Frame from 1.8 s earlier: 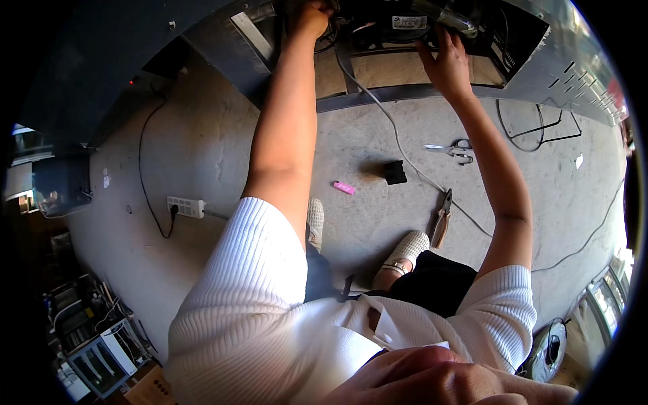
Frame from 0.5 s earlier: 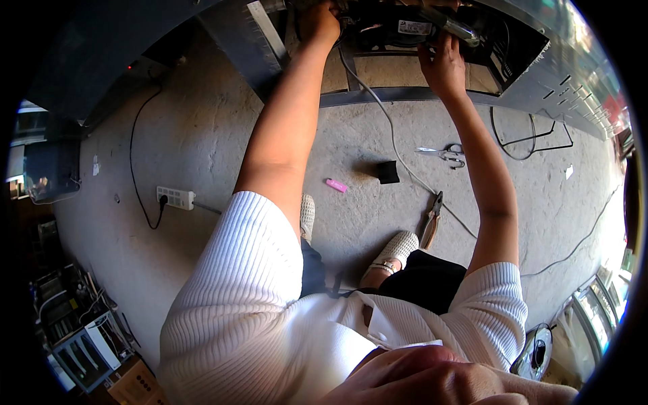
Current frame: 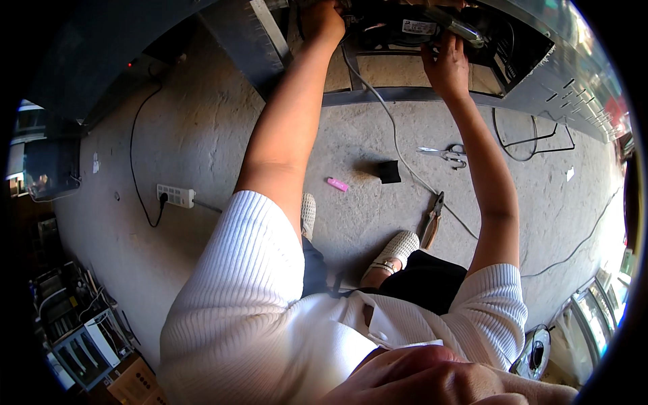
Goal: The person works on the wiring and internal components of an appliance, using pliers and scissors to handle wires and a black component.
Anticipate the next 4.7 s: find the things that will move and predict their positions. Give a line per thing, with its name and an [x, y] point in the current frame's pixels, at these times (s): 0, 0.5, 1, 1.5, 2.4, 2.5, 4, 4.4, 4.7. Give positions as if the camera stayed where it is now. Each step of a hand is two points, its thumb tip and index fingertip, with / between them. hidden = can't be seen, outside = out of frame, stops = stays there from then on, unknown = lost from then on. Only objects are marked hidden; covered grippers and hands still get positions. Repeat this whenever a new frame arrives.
pliers with brown and black handles: [434, 217] [434, 217] [434, 217] [434, 217] [451, 204] [453, 196] [368, 87] stops
black cable with thin wire ends: hidden hidden [307, 39] [309, 41] [314, 46] [313, 46] [317, 46] stops
left hand: [336, 7]/[333, 7] [339, 9]/[337, 8] [335, 8]/[327, 1] outside [340, 44]/[344, 44] [339, 43]/[343, 43] [358, 44]/[368, 49] [360, 46]/[370, 51] [363, 46]/[371, 50]
right hand: [422, 44]/[445, 24] [425, 42]/[446, 25] [431, 43]/[448, 30] [436, 107]/[436, 101] [441, 218]/[442, 218] [442, 212]/[443, 210] [386, 119]/[389, 109] [387, 119]/[391, 112] [383, 121]/[383, 117]

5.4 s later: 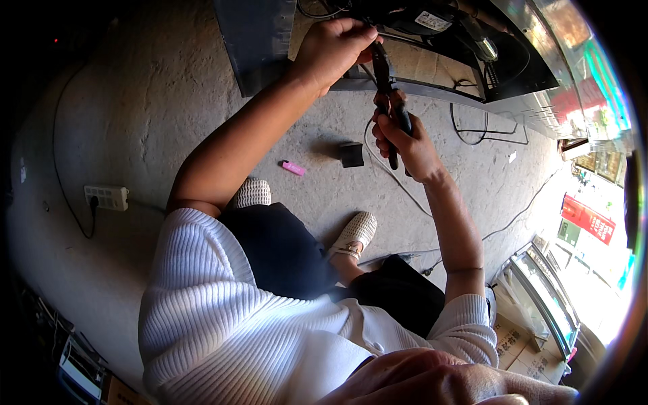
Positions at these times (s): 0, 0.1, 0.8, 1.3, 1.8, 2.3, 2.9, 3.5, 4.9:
pliers with brown and black handles: [388, 92] [388, 93] [387, 89] [387, 91] [386, 91] [386, 92] [388, 96] [387, 93] [389, 205]
black cable with thin wire ends: [314, 16] [314, 16] [310, 14] [311, 14] [311, 14] [313, 16] [310, 14] [311, 15] outside
left hand: [374, 32]/[377, 36] [374, 32]/[377, 37] [369, 24]/[372, 29] [369, 26]/[372, 29] [372, 28]/[375, 32] [373, 30]/[377, 34] [363, 18]/[368, 23] [358, 18]/[365, 21] outside
right hand: [378, 119]/[375, 122] [380, 119]/[373, 118] [382, 118]/[376, 100] [381, 118]/[377, 105] [379, 116]/[373, 110] [377, 115]/[373, 110] [386, 121]/[373, 109] [388, 122]/[374, 110] [413, 123]/[410, 117]

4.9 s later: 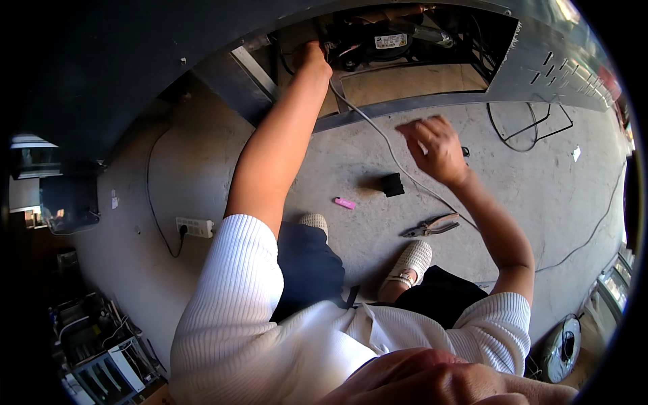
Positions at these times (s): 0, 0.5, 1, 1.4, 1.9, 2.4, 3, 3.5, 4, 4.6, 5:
left hand: [311, 39]/[311, 39] [316, 38]/[320, 41] [323, 37]/[325, 40] [323, 32]/[325, 37] [325, 37]/[327, 37] [328, 37]/[325, 35] [324, 35]/[324, 37] [326, 37]/[325, 38] [325, 39]/[323, 39] [320, 39]/[319, 40] [320, 38]/[322, 40]
right hand: [412, 135]/[405, 130] [405, 68]/[400, 61] [414, 58]/[419, 42] [406, 55]/[421, 38] [403, 49]/[425, 23] [404, 53]/[426, 23] [399, 53]/[419, 23] [403, 52]/[419, 24] [403, 52]/[418, 27] stops

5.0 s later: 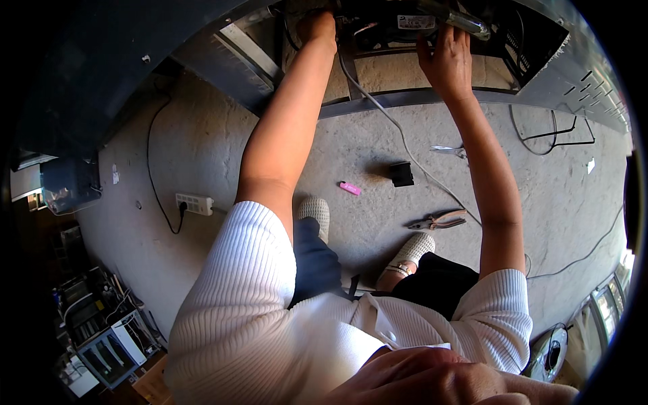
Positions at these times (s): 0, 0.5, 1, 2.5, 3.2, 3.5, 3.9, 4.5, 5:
left hand: [322, 10]/[324, 12] [318, 13]/[322, 14] [322, 14]/[325, 15] [326, 12]/[326, 15] [323, 13]/[325, 16] [325, 13]/[328, 16] [326, 13]/[328, 16] [314, 13]/[317, 15] [331, 42]/[339, 51]

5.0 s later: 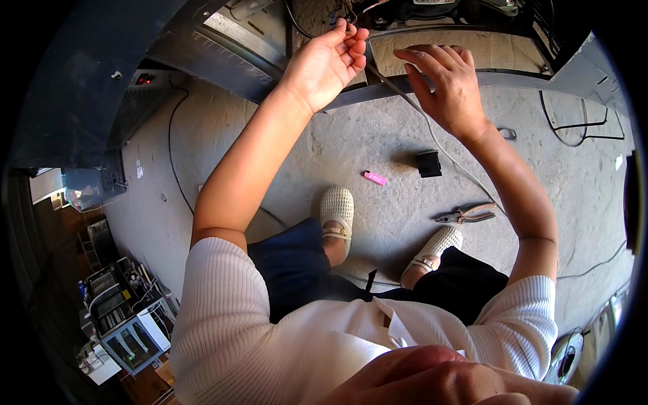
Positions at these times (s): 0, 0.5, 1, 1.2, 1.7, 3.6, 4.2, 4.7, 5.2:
left hand: [340, 23]/[349, 32] [341, 24]/[347, 33] [343, 24]/[347, 32] [346, 23]/[352, 33] [355, 30]/[360, 35] outside outside outside outside
right hand: [412, 67]/[401, 53] [398, 74]/[391, 64] [401, 77]/[395, 69] [401, 70]/[394, 61] [370, 46]/[371, 34] [455, 17]/[456, 1] [455, 18]/[453, 3] stops

